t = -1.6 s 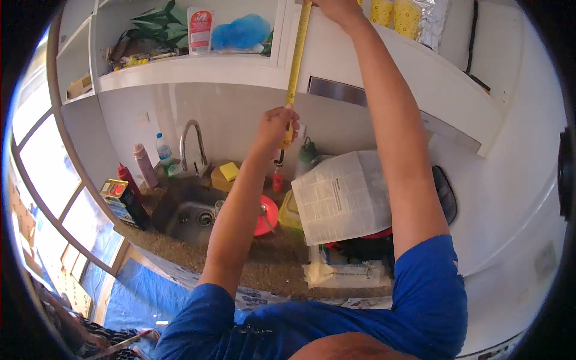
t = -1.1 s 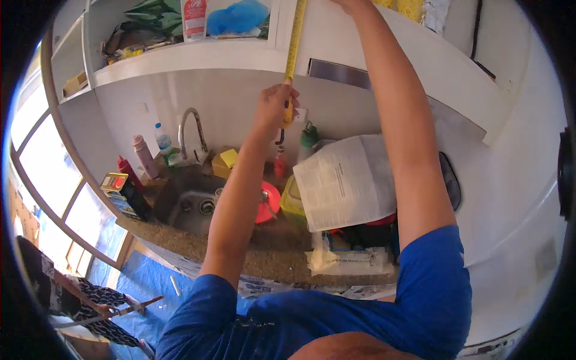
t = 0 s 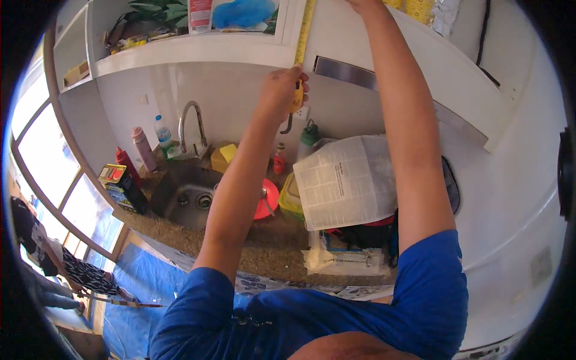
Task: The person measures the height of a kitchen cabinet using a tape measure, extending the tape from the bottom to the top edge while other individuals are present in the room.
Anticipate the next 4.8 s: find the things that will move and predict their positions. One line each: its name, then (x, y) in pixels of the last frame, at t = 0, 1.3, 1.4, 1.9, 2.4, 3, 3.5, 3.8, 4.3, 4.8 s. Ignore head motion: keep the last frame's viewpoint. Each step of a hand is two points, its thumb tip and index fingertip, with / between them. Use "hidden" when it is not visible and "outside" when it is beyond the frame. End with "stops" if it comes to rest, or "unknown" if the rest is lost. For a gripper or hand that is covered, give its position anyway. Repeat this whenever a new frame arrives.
yellow tape measure: (297, 94) (297, 94) (298, 94) (299, 94) (294, 94) (285, 113) (290, 113) (300, 114) (306, 115) (298, 116)
left hand: (299, 65)/(304, 79) (299, 64)/(306, 77) (300, 66)/(306, 77) (300, 66)/(305, 78) (299, 66)/(303, 80) (288, 84)/(295, 98) (291, 85)/(298, 98) (301, 88)/(308, 102) (305, 87)/(312, 99) (300, 90)/(305, 97)
right hand: outside outside outside outside outside outside outside outside outside (334, 111)/(350, 82)

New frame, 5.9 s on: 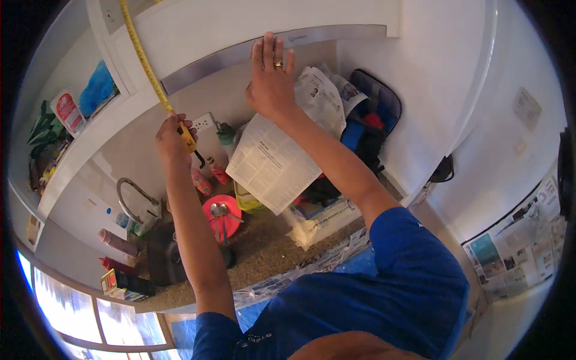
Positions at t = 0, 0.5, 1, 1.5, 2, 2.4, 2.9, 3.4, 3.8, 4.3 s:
right hand: (253, 82)/(261, 42) (255, 86)/(259, 45) (270, 70)/(290, 39) (281, 76)/(286, 42) (287, 32)/(287, 37) (290, 27)/(284, 32) (290, 25)/(285, 32) (296, 33)/(291, 35) (280, 40)/(299, 34) (267, 44)/(296, 27)

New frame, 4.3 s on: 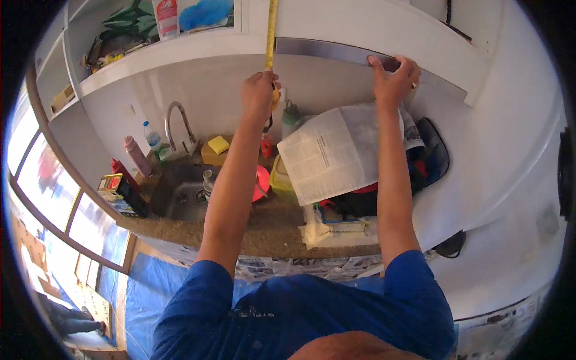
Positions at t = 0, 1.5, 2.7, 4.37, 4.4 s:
right hand: (370, 59)/(399, 58) (273, 15)/outside (272, 15)/outside (273, 10)/outside (273, 10)/outside

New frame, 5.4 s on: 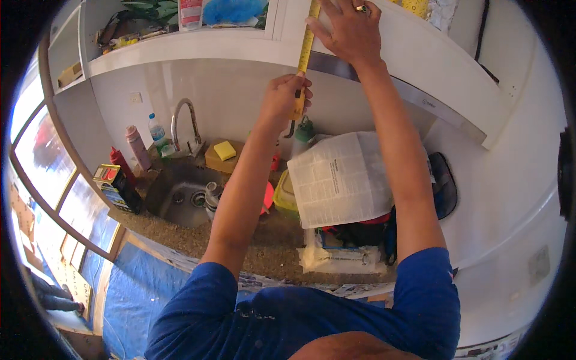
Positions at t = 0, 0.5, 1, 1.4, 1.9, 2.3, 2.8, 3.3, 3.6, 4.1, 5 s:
yellow tape measure: (298, 103) (296, 102) (296, 103) (296, 102) (297, 102) (298, 103) (298, 102) (304, 100) (299, 102) (302, 100) (301, 89)
left hand: (302, 74)/(308, 85) (300, 73)/(307, 86) (300, 74)/(306, 85) (299, 74)/(306, 84) (300, 73)/(307, 84) (302, 74)/(308, 85) (302, 74)/(309, 85) (307, 80)/(312, 89) (302, 80)/(308, 86) (303, 76)/(310, 85) (303, 57)/(306, 70)

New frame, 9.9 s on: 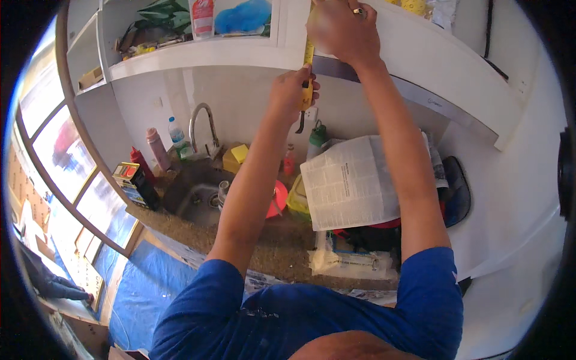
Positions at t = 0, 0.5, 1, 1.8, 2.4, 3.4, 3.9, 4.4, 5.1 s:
yellow tape measure: (306, 94) (293, 92) (283, 89) (281, 89) (285, 90) (292, 88) (290, 96) (287, 107) (288, 109)
left hand: (307, 67)/(313, 77) (293, 66)/(299, 77) (283, 63)/(289, 73) (281, 64)/(285, 74) (282, 63)/(287, 73) (288, 62)/(290, 71) (287, 69)/(292, 80) (283, 82)/(290, 91) (283, 83)/(291, 90)
right hand: (311, 25)/outside (312, 24)/outside (314, 23)/outside (315, 22)/outside (315, 22)/outside (287, 16)/outside stops

